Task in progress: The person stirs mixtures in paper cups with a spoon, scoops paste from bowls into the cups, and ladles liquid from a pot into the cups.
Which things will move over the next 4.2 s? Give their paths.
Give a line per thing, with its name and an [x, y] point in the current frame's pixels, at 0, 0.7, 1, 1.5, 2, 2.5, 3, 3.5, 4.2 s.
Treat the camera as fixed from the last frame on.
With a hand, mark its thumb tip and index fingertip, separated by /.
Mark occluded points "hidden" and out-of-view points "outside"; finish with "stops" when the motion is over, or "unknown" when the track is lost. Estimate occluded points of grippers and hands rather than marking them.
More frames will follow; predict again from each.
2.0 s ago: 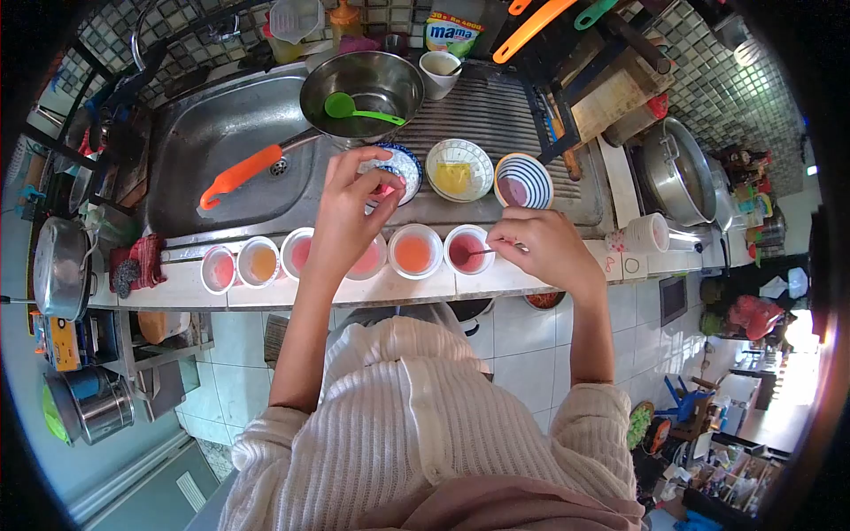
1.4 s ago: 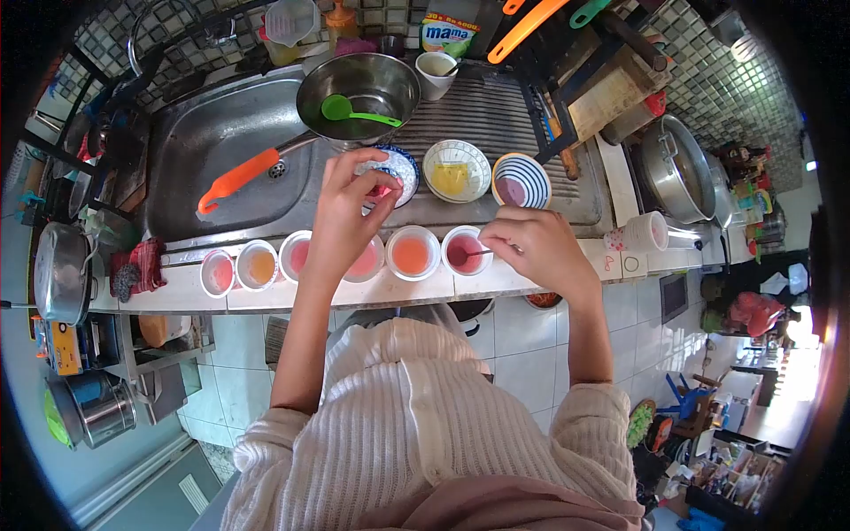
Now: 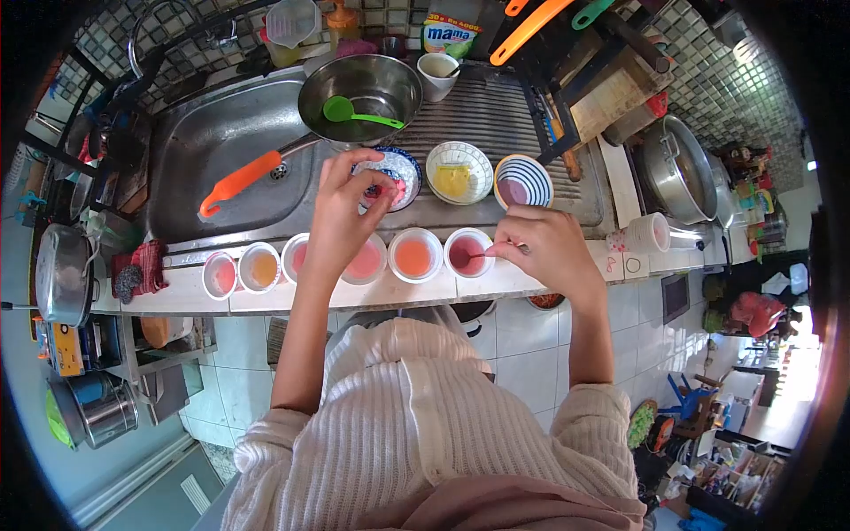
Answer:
left hand: [390, 196]/[387, 186] [393, 196]/[391, 186] [392, 194]/[389, 184] [390, 195]/[387, 185] [390, 194]/[384, 185] [390, 194]/[386, 184] [393, 194]/[391, 185] [325, 221]/[320, 211] [310, 251]/[301, 243]
right hand: [493, 251]/[505, 245] [494, 242]/[504, 235] [501, 239]/[511, 236] [498, 243]/[507, 241] [499, 245]/[505, 241] [499, 253]/[510, 247] [500, 248]/[510, 245] [553, 240]/[570, 219] [493, 250]/[492, 246]

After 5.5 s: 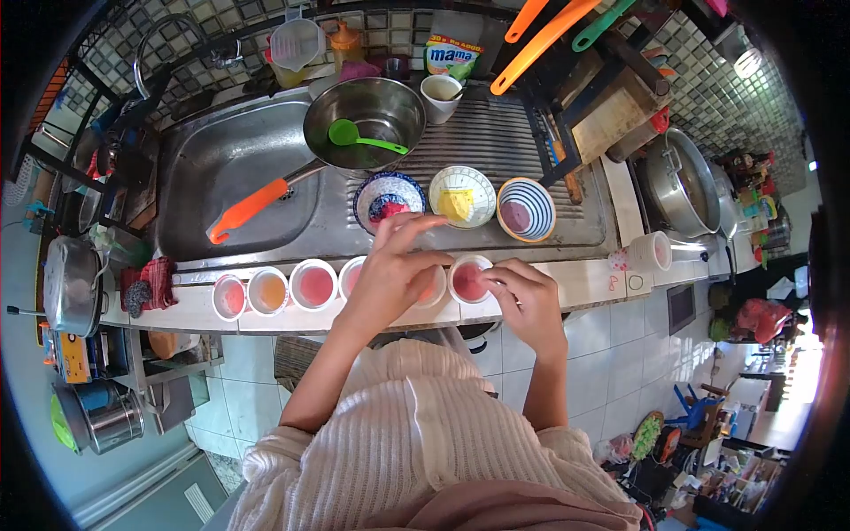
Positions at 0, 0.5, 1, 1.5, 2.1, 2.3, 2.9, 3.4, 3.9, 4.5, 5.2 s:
left hand: [438, 276]/[443, 263] [334, 261]/[326, 259] [282, 291]/[278, 283] [286, 295]/[283, 290] [283, 293]/[285, 281] stops
right hand: [493, 282]/[492, 277] [494, 277]/[493, 272] [501, 277]/[493, 270] [496, 279]/[496, 273] [499, 280]/[499, 273] [500, 279]/[499, 271] [492, 286]/[492, 277] [492, 281]/[491, 273] [491, 281]/[491, 274] [498, 268]/[501, 262] [493, 278]/[491, 272]

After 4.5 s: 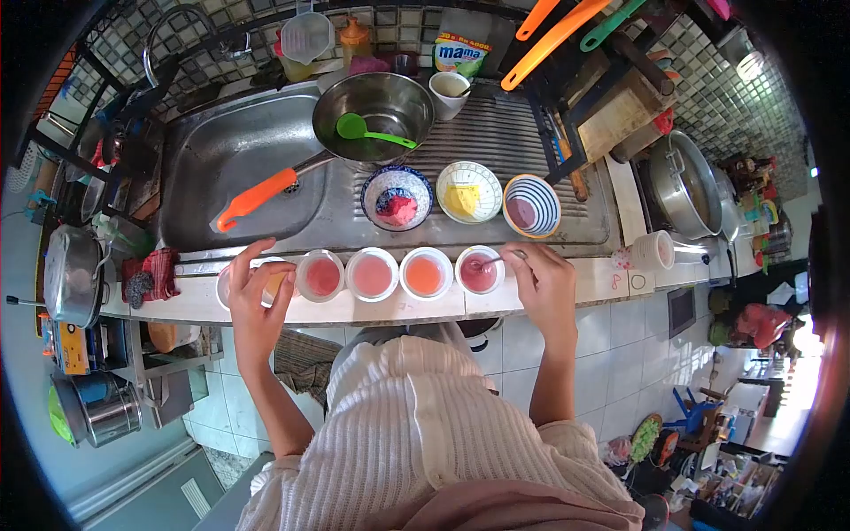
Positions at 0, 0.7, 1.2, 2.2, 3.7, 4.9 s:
left hand: [288, 278]/[289, 270] [289, 275]/[289, 269] [288, 275]/[288, 268] [427, 307]/[412, 247] [436, 301]/[427, 235] [434, 298]/[423, 244]

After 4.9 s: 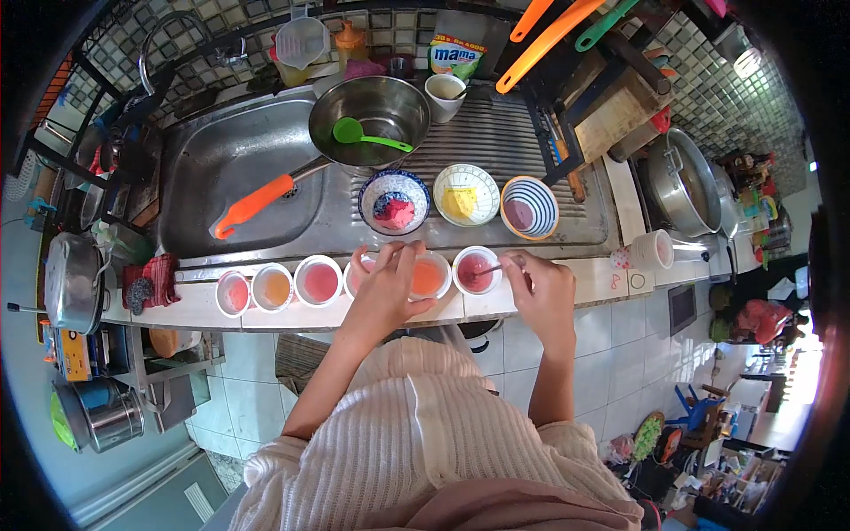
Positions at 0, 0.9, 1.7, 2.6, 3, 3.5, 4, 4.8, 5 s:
long metal spoon: [497, 267] [499, 261] [493, 268] [497, 259] [496, 267] [518, 272] [537, 277] [542, 215] [539, 215]
right hand: [505, 264]/[506, 259] [516, 254]/[517, 251] [507, 261]/[507, 256] [514, 257]/[513, 255] [506, 265]/[506, 261] [545, 272]/[544, 269] [571, 289]/[566, 285] [565, 249]/[566, 245] [564, 249]/[563, 242]

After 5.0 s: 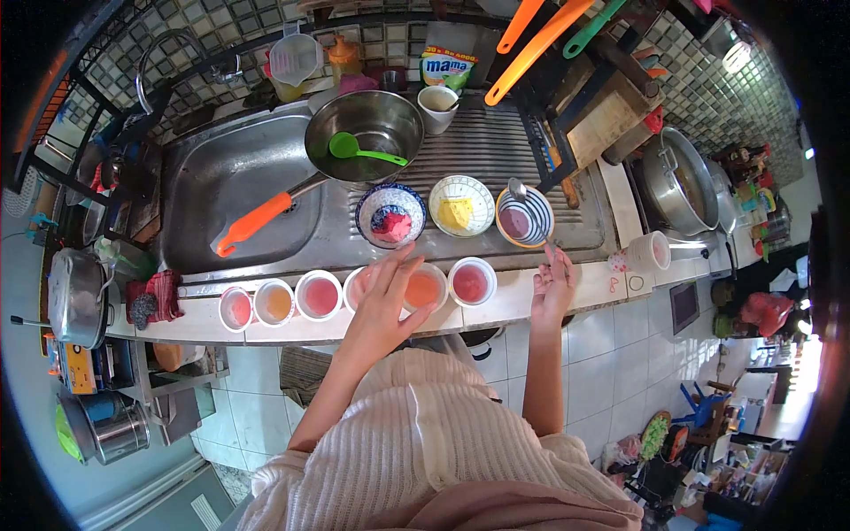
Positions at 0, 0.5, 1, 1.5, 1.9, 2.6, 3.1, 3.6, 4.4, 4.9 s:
long metal spoon: [534, 223] [533, 223] [537, 234] [537, 234] [537, 234] [537, 234] [537, 234] [537, 234] [532, 170] [526, 190]
white paper cup: [653, 251] [653, 251] [653, 251] [659, 253] [658, 252] [679, 252] [571, 360] [446, 356] [310, 318] [287, 309]
left hand: [433, 310]/[420, 259] [424, 308]/[413, 263] [431, 306]/[424, 267] [537, 336]/[542, 308] [553, 358]/[558, 336] [559, 365]/[563, 344] [570, 383]/[544, 344] [492, 365]/[452, 338] [357, 323]/[308, 294] [325, 310]/[290, 284]
right hand: [560, 256]/[559, 249] [555, 257]/[554, 252] [637, 281]/[652, 276] [660, 265]/[661, 251] [657, 264]/[658, 246] [675, 263]/[680, 254] [602, 383]/[605, 373] [568, 269]/[575, 255] [568, 219]/[570, 218] [563, 231]/[563, 229]

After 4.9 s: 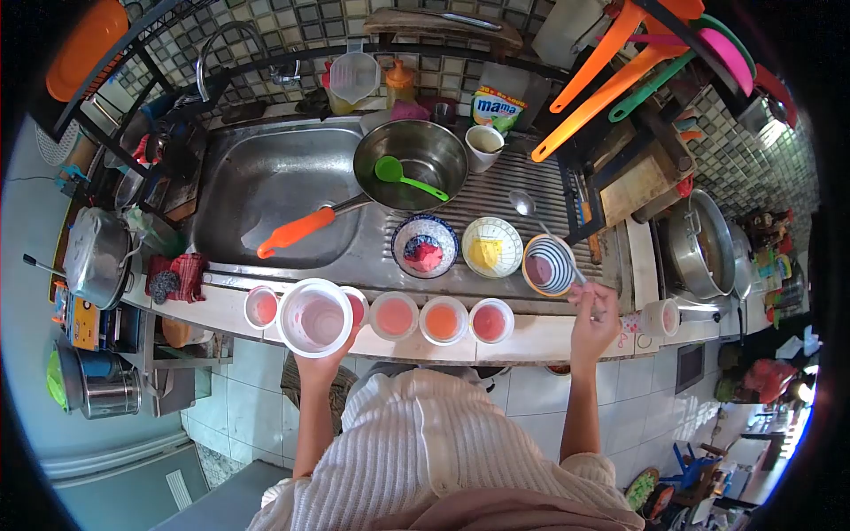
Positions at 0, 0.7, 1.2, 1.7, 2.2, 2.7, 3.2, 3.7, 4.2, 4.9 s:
long metal spoon: [555, 243] [470, 236] [461, 230] [456, 230] [455, 229] [465, 227] [465, 238] [464, 235] stops
right hand: [582, 287]/[583, 285] [498, 238]/[499, 232] [488, 221]/[489, 218] [486, 209]/[486, 210] [481, 205]/[480, 209] [503, 214]/[500, 218] [499, 229]/[498, 231] [498, 219]/[496, 221] [495, 214]/[492, 217] [506, 214]/[499, 219]

